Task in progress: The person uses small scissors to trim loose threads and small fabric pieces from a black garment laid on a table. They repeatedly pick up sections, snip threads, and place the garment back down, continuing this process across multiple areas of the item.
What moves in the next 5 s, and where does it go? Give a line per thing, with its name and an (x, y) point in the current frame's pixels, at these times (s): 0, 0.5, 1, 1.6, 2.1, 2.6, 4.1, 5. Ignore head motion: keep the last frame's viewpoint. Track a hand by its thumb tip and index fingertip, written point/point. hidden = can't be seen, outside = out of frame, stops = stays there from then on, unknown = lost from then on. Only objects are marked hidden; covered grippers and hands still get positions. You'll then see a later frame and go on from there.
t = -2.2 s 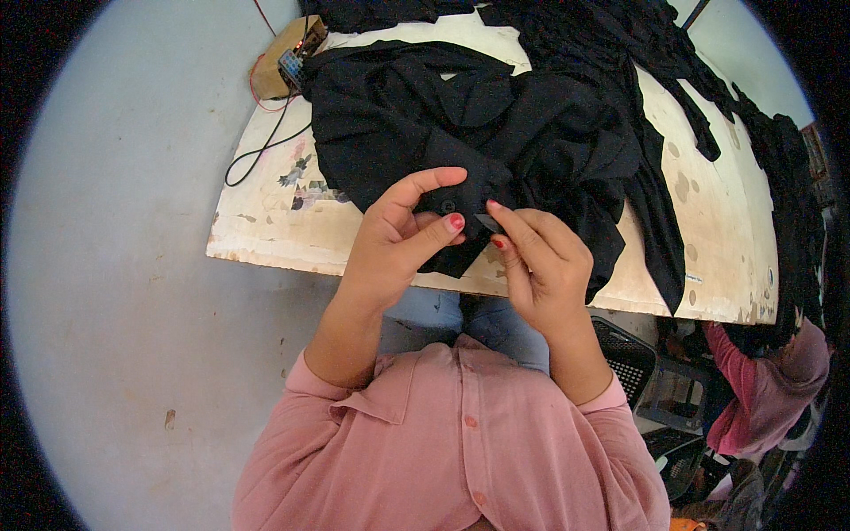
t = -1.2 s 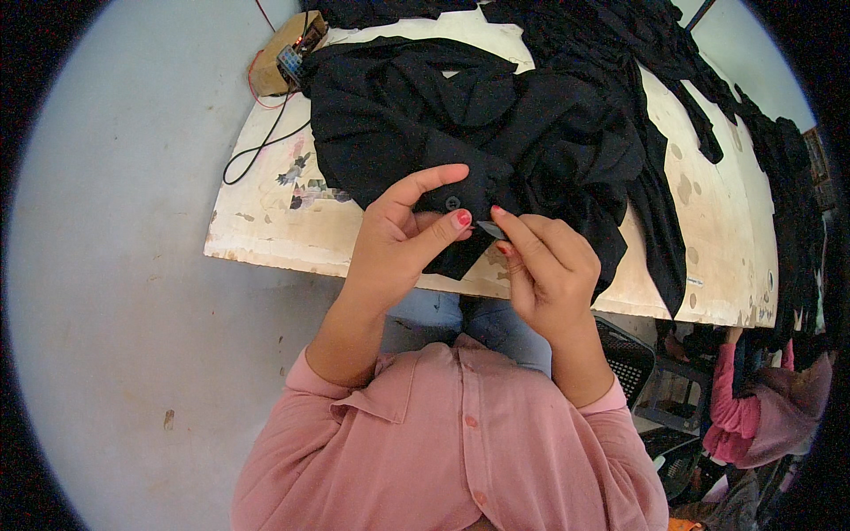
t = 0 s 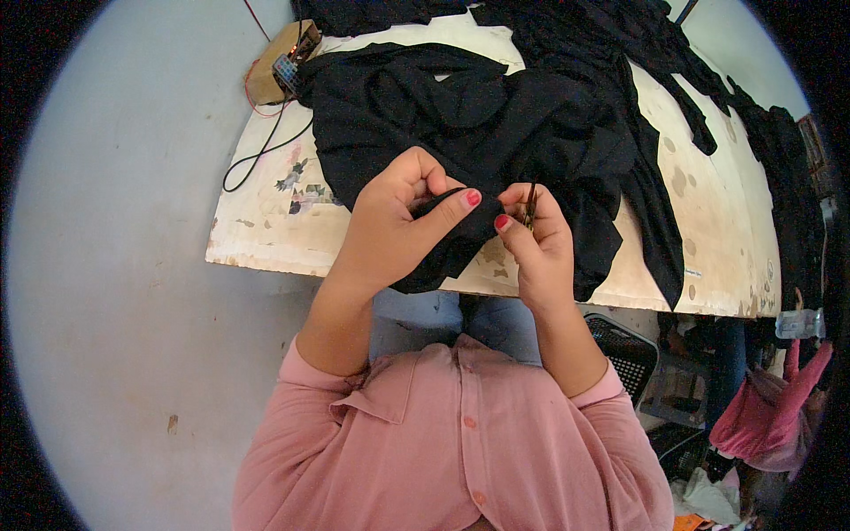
black buttoned garment: (473, 151) (476, 152) (475, 151) (473, 150) (473, 149) (486, 167) (467, 141) (463, 147)
yellow-handled thread snips: (529, 215) (531, 224) (559, 211) (511, 236) (533, 227) (492, 450) (511, 222) (534, 206)
left hand: (469, 199)/(448, 191) (467, 197)/(458, 163) (448, 239)/(445, 190) (453, 223)/(457, 205) (444, 200)/(436, 223) (447, 196)/(446, 213) (460, 199)/(448, 222) (458, 190)/(460, 215)
right hand: (488, 217)/(499, 196) (498, 223)/(491, 211) (534, 190)/(535, 187) (466, 244)/(480, 200) (488, 236)/(496, 211) (405, 438)/(378, 167) (503, 235)/(505, 187) (532, 223)/(529, 182)

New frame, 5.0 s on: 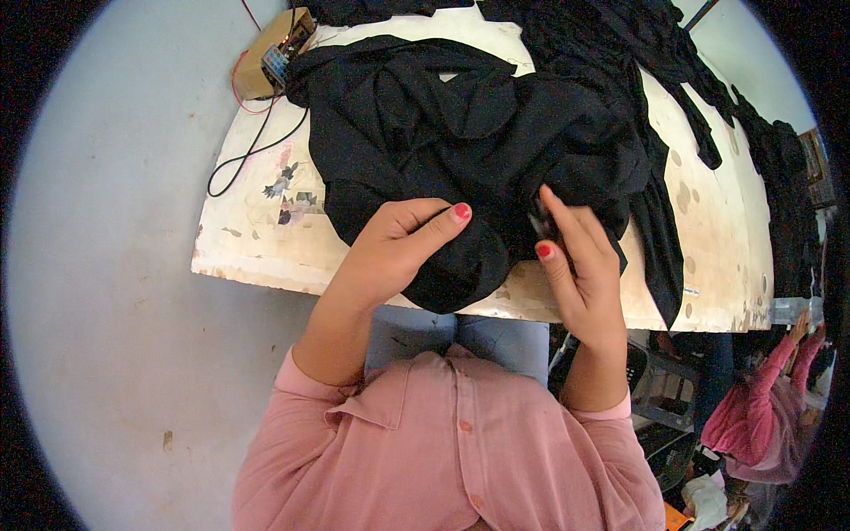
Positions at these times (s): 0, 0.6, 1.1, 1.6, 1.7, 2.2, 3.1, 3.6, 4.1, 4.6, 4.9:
yellow-handled thread snips: (546, 228) (540, 241) (528, 239) (536, 237) (544, 231) (529, 237) (520, 239) (522, 242) (521, 244) (609, 223) (546, 240)
left hand: (465, 207)/(464, 231) (466, 213)/(470, 226) (458, 197)/(474, 204) (470, 210)/(488, 214) (468, 208)/(488, 205) (468, 202)/(491, 210) (464, 211)/(497, 214) (466, 218)/(499, 223) (473, 222)/(501, 226) (501, 283)/(489, 245) (496, 279)/(477, 234)
right hand: (542, 246)/(542, 202) (507, 248)/(509, 240) (520, 252)/(526, 203) (504, 237)/(510, 231) (507, 230)/(514, 223) (495, 239)/(512, 209) (512, 248)/(516, 210) (521, 256)/(513, 217) (522, 255)/(514, 220) (575, 214)/(566, 203) (498, 242)/(498, 228)

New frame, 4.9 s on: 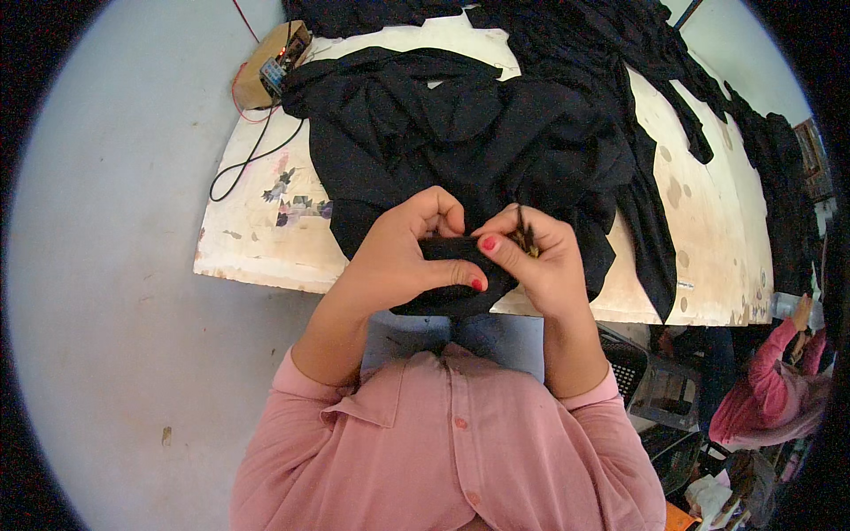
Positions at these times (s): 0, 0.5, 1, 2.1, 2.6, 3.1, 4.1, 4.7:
yellow-handled thread snips: (527, 238) (524, 250) (545, 228) (569, 212) (538, 255) (546, 216) hidden (551, 218)
left hand: (480, 276)/(461, 235) (464, 231)/(453, 229) (434, 124)/(421, 131) (446, 166)/(451, 176) (422, 181)/(424, 145) (424, 224)/(442, 194) (467, 210)/(469, 204) (470, 245)/(473, 221)
right hand: (481, 241)/(481, 228) (479, 269)/(484, 237) (498, 232)/(496, 209) (546, 201)/(517, 181) (489, 251)/(484, 224) (494, 210)/(515, 179) (510, 221)/(533, 196) (519, 202)/(511, 200)

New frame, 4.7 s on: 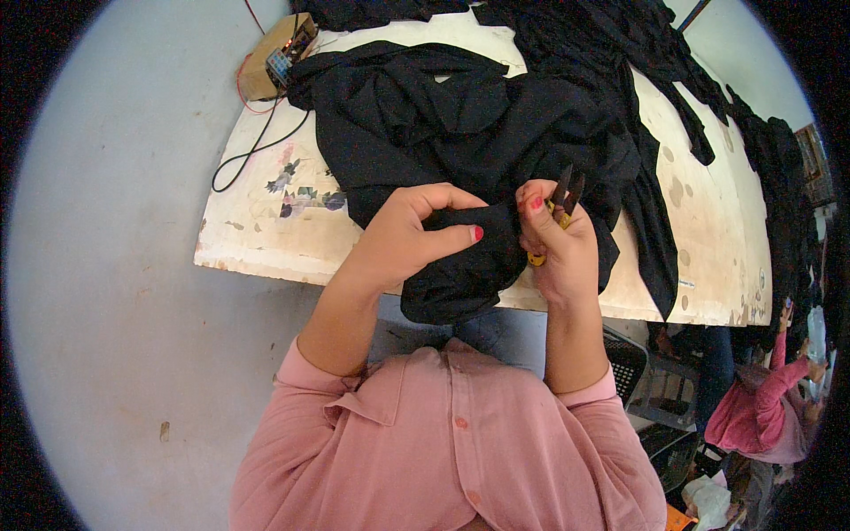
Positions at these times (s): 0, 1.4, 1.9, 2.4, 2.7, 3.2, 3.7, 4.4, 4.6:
yellow-handled thread snips: (559, 212) (513, 286) (511, 232) (520, 231) (567, 218) (543, 218) (570, 213) (587, 208) (578, 206)
left hand: (478, 237)/(481, 214) (464, 217)/(469, 199) (463, 240)/(468, 215) (462, 250)/(474, 215) (459, 276)/(467, 206) (455, 199)/(456, 189) (432, 235)/(437, 155) (410, 186)/(398, 183) (441, 213)/(437, 233)
right hand: (529, 196)/(520, 194) (494, 263)/(498, 248) (501, 246)/(505, 199) (495, 227)/(504, 195) (553, 203)/(544, 191) (503, 218)/(508, 200) (542, 213)/(530, 200) (564, 188)/(550, 162) (553, 192)/(541, 162)

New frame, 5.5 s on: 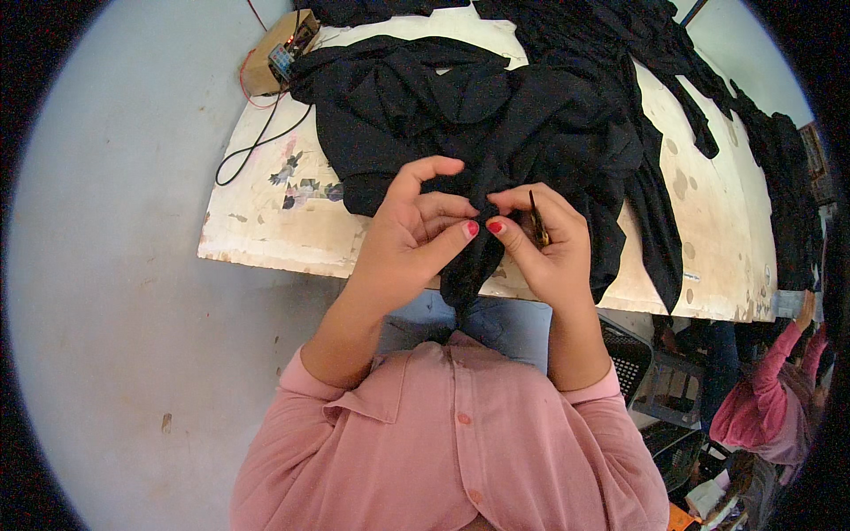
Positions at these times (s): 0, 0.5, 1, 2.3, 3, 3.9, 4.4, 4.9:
yellow-handled thread snips: (539, 228) (536, 230) (536, 227) (547, 240) (515, 225) (513, 236) stops
left hand: (472, 230)/(456, 164) (478, 220)/(472, 211) (469, 186)/(469, 184) (483, 216)/(485, 200) (479, 217)/(485, 217) (479, 231)/(485, 227) (473, 239)/(479, 239) (474, 236)/(483, 236)
right hand: (494, 219)/(495, 199) (491, 222)/(496, 214) (490, 221)/(496, 213) (506, 216)/(511, 194) (514, 239)/(510, 200) (519, 250)/(508, 214) stops

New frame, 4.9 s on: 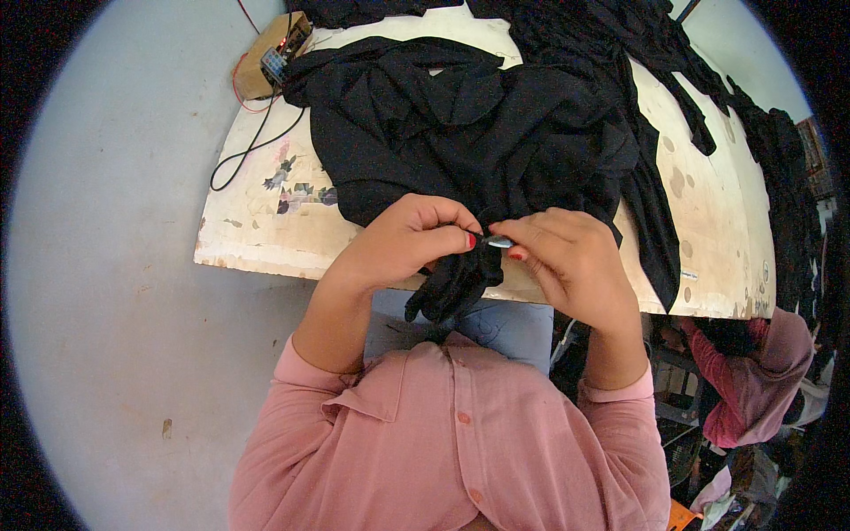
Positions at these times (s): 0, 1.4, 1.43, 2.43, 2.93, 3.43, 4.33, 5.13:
yellow-handled thread snips: (506, 243) (507, 239) (507, 239) (533, 236) (515, 261) (511, 251) (503, 221) (523, 237)
left hand: (470, 239)/(479, 239) (478, 251)/(476, 203) (478, 252)/(476, 204) (482, 247)/(478, 201) (456, 221)/(466, 219) (457, 217)/(461, 213) (466, 214)/(469, 199) (460, 213)/(459, 188)
right hand: (518, 251)/(505, 221) (512, 251)/(505, 217) (512, 252)/(505, 218) (490, 230)/(500, 206) (492, 239)/(500, 223) (473, 235)/(488, 211) (493, 233)/(505, 192) (508, 240)/(518, 195)

